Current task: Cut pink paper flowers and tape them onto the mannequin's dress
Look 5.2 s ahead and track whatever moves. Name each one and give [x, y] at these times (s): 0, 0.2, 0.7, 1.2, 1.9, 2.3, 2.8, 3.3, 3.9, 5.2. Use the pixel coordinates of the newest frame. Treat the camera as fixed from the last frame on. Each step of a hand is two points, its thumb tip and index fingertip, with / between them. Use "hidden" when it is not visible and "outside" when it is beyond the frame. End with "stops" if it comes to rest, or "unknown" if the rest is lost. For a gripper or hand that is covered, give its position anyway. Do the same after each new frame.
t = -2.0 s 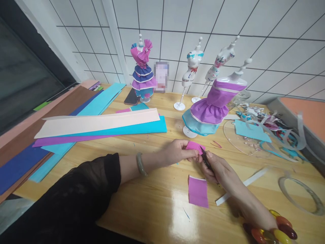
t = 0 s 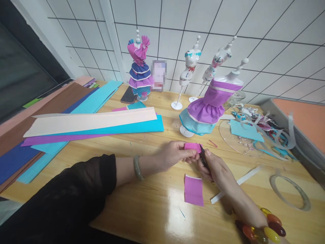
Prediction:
left hand: [199, 152]/[200, 157] [199, 152]/[200, 157] [198, 152]/[200, 157] [198, 152]/[200, 157] [197, 150]/[200, 153] [197, 148]/[199, 150] [197, 146]/[197, 150] [194, 143]/[194, 147] [193, 138]/[193, 148] [198, 150]/[198, 153]
right hand: [204, 151]/[203, 168] [204, 150]/[202, 167] [205, 151]/[201, 166] [204, 150]/[201, 165] [203, 151]/[198, 162] stops

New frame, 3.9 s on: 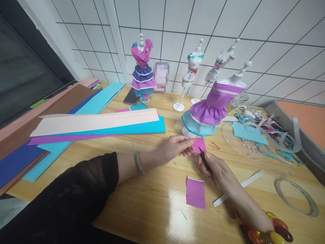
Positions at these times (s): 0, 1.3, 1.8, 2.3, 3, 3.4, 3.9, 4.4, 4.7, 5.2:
small pink paper piece: [199, 144] [198, 145] [198, 145] [196, 145] [194, 146] [195, 148] [195, 149] [196, 150] stops
left hand: [195, 140]/[195, 150] [200, 152]/[200, 155] [196, 144]/[195, 148] [197, 149]/[193, 151] [199, 152]/[200, 153] [199, 152]/[201, 154] [199, 154]/[196, 156] [201, 154]/[197, 157] stops

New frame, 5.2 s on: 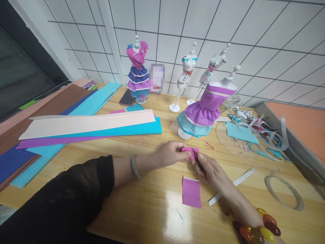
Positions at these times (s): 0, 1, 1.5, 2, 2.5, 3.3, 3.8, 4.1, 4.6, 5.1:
small pink paper piece: [191, 152] [191, 155] [191, 155] [192, 156] [193, 158] stops
right hand: [197, 154]/[193, 164] [197, 154]/[198, 169] [197, 154]/[199, 169] [198, 154]/[201, 171] [197, 153]/[202, 170] [197, 153]/[201, 169] [197, 153]/[198, 168] [196, 154]/[198, 168] [196, 154]/[194, 168] [197, 153]/[195, 168]

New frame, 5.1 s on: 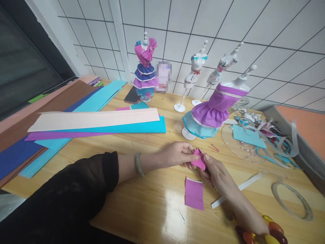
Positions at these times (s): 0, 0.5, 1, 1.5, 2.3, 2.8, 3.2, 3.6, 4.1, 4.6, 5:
right hand: [202, 155]/[199, 169] [202, 155]/[198, 170] [203, 156]/[203, 172] [203, 155]/[204, 171] [203, 155]/[205, 173] stops

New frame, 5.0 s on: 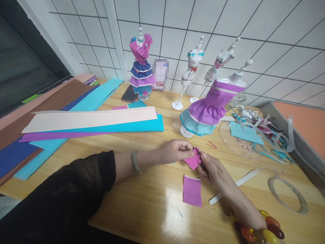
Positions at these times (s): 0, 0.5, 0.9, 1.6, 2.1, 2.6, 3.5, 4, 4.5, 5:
right hand: [200, 153]/[204, 172] [200, 153]/[204, 172] [200, 153]/[203, 171] [200, 153]/[203, 172] [200, 154]/[203, 171] [199, 155]/[203, 171] [199, 153]/[196, 165] stops

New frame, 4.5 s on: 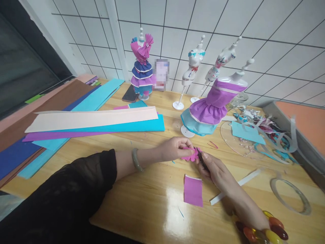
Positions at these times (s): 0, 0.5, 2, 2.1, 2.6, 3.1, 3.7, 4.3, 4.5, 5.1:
small pink paper piece: [191, 155] [192, 154] [192, 152] [192, 152] [191, 150] [192, 147] [193, 146] stops
left hand: [198, 153]/[193, 153] [197, 152]/[192, 151] [197, 154]/[195, 158] [197, 155]/[194, 158] [196, 153]/[194, 155] [197, 152]/[195, 153] [195, 145]/[193, 151] [198, 150]/[196, 153] [198, 151]/[195, 155] [198, 156]/[194, 156]

